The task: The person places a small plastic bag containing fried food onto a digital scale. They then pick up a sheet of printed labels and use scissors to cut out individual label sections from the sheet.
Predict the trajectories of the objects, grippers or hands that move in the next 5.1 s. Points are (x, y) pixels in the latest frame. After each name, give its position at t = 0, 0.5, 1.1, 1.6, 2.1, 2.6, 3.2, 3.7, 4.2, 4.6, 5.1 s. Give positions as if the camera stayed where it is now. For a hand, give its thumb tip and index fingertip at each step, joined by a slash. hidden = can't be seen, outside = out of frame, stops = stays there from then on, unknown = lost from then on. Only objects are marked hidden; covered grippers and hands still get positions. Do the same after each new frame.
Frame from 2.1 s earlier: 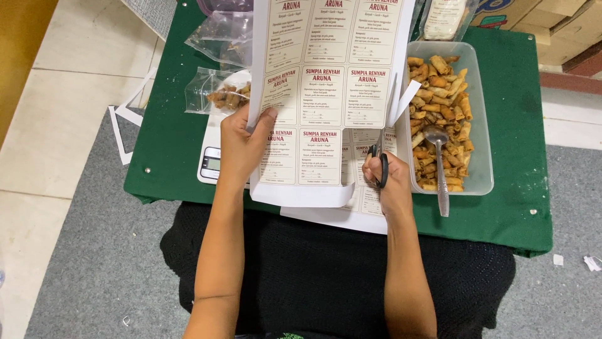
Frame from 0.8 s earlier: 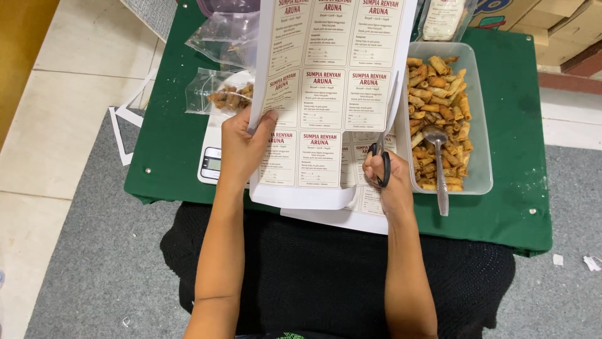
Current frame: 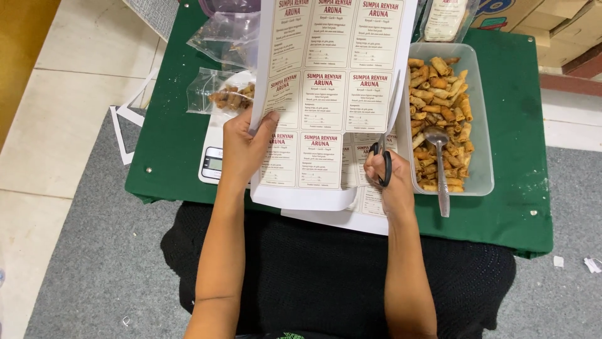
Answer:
sheet of printed labels: (325, 91) (325, 95) (322, 95) (324, 97) (324, 100) (325, 101) (326, 101) (327, 102) stops

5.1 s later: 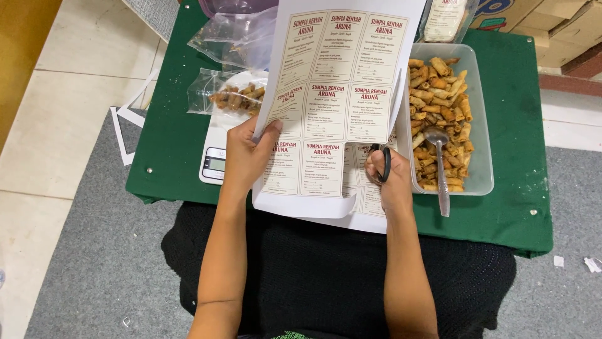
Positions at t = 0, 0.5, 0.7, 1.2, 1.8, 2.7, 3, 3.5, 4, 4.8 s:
sheet of printed labels: (327, 106) (327, 110) (327, 110) (328, 113) (329, 111) (327, 113) (328, 116) (328, 117) (325, 119) (317, 116)
left hand: (277, 128)/(281, 119) (279, 129)/(284, 119) (278, 128)/(283, 118) (281, 131)/(287, 121) (280, 130)/(285, 120) (281, 122)/(286, 122) (283, 129)/(287, 130) (279, 134)/(281, 125) (275, 135)/(280, 127) (266, 126)/(273, 121)

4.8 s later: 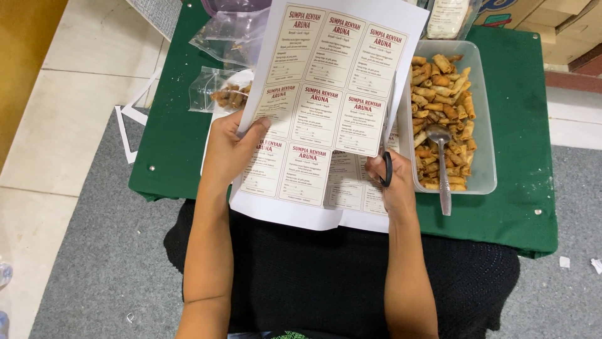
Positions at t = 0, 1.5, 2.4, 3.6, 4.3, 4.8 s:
sheet of printed labels: (318, 113) (296, 107) (295, 103) (294, 105) (308, 87) (367, 91)
black-handled scissors: (384, 146) (374, 148) (372, 151) (374, 152) (379, 147) (397, 143)
left hand: (267, 123)/(273, 118) (255, 104)/(257, 106) (250, 93)/(258, 94) (243, 91)/(246, 102) (224, 33)/(246, 65) (343, 120)/(333, 77)
right hand: (371, 152)/(372, 167) (363, 170)/(371, 184) (367, 176)/(371, 187) (368, 176)/(371, 186) (374, 169)/(371, 186) (389, 158)/(375, 170)

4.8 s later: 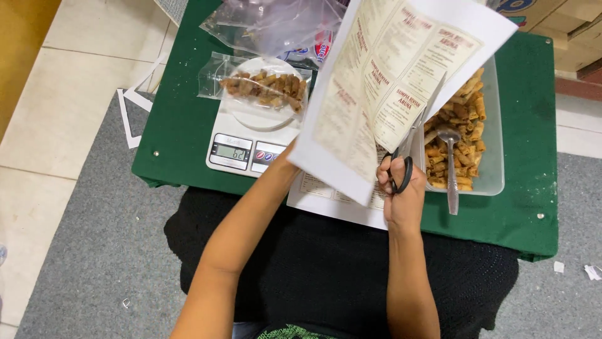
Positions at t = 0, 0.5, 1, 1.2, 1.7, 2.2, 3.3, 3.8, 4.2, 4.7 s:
sheet of printed labels: (381, 87) (404, 74) (355, 76) (354, 74) (346, 69) (348, 65) (351, 61) (352, 59) (352, 62) (356, 58)
black-handled scissors: (406, 141) (401, 147) (399, 147) (399, 148) (394, 148) (393, 149) (390, 151) stops
left hand: (355, 115)/(346, 71) (369, 113)/(368, 79) (388, 117)/(378, 107) (387, 113)/(375, 106) (375, 116)/(362, 108) (373, 113)/(358, 107) (365, 116)/(346, 108) (362, 121)/(341, 112) (359, 127)/(336, 115) (362, 122)/(334, 116)
right hand: (397, 156)/(382, 168) (383, 161)/(376, 179) (379, 162)/(375, 177) (380, 164)/(375, 181) (377, 166)/(371, 180) (378, 168)/(374, 179) (376, 174)/(373, 184) stops

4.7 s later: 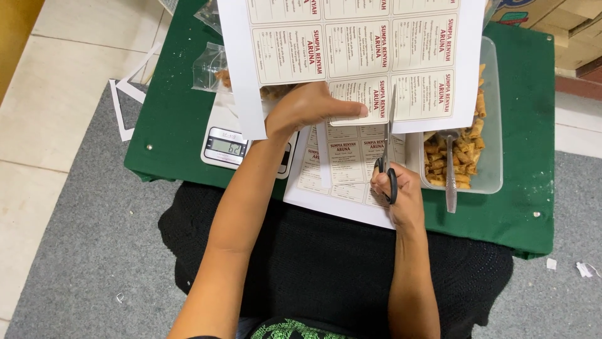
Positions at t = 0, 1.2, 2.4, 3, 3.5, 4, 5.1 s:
sheet of printed labels: (358, 49) (362, 51) (369, 50) (382, 61) (381, 73) (358, 62) (367, 63)
left hand: (362, 115)/(334, 109) (362, 118)/(334, 109) (360, 112)/(347, 99) (364, 90)/(360, 63) (372, 92)/(368, 66) (347, 96)/(354, 65) (369, 108)/(370, 56)
right hand: (375, 171)/(373, 184) (378, 171)/(374, 183) (377, 166)/(374, 180) (378, 161)/(385, 184) (377, 175)/(381, 196) (364, 171)/(366, 189) (382, 171)/(368, 173)

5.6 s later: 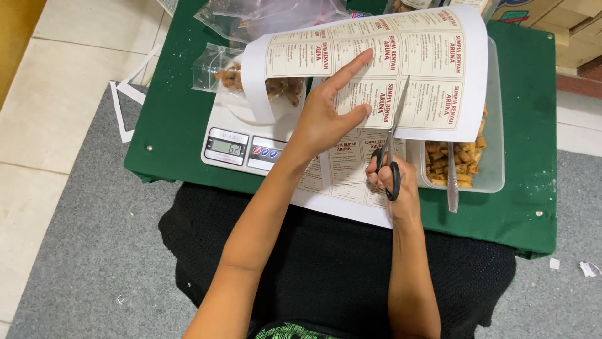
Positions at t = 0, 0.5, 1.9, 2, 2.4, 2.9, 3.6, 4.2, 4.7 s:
left hand: (366, 106)/(370, 52) (368, 108)/(372, 52) (369, 113)/(377, 53) (369, 113)/(375, 53) (369, 114)/(378, 55) stops

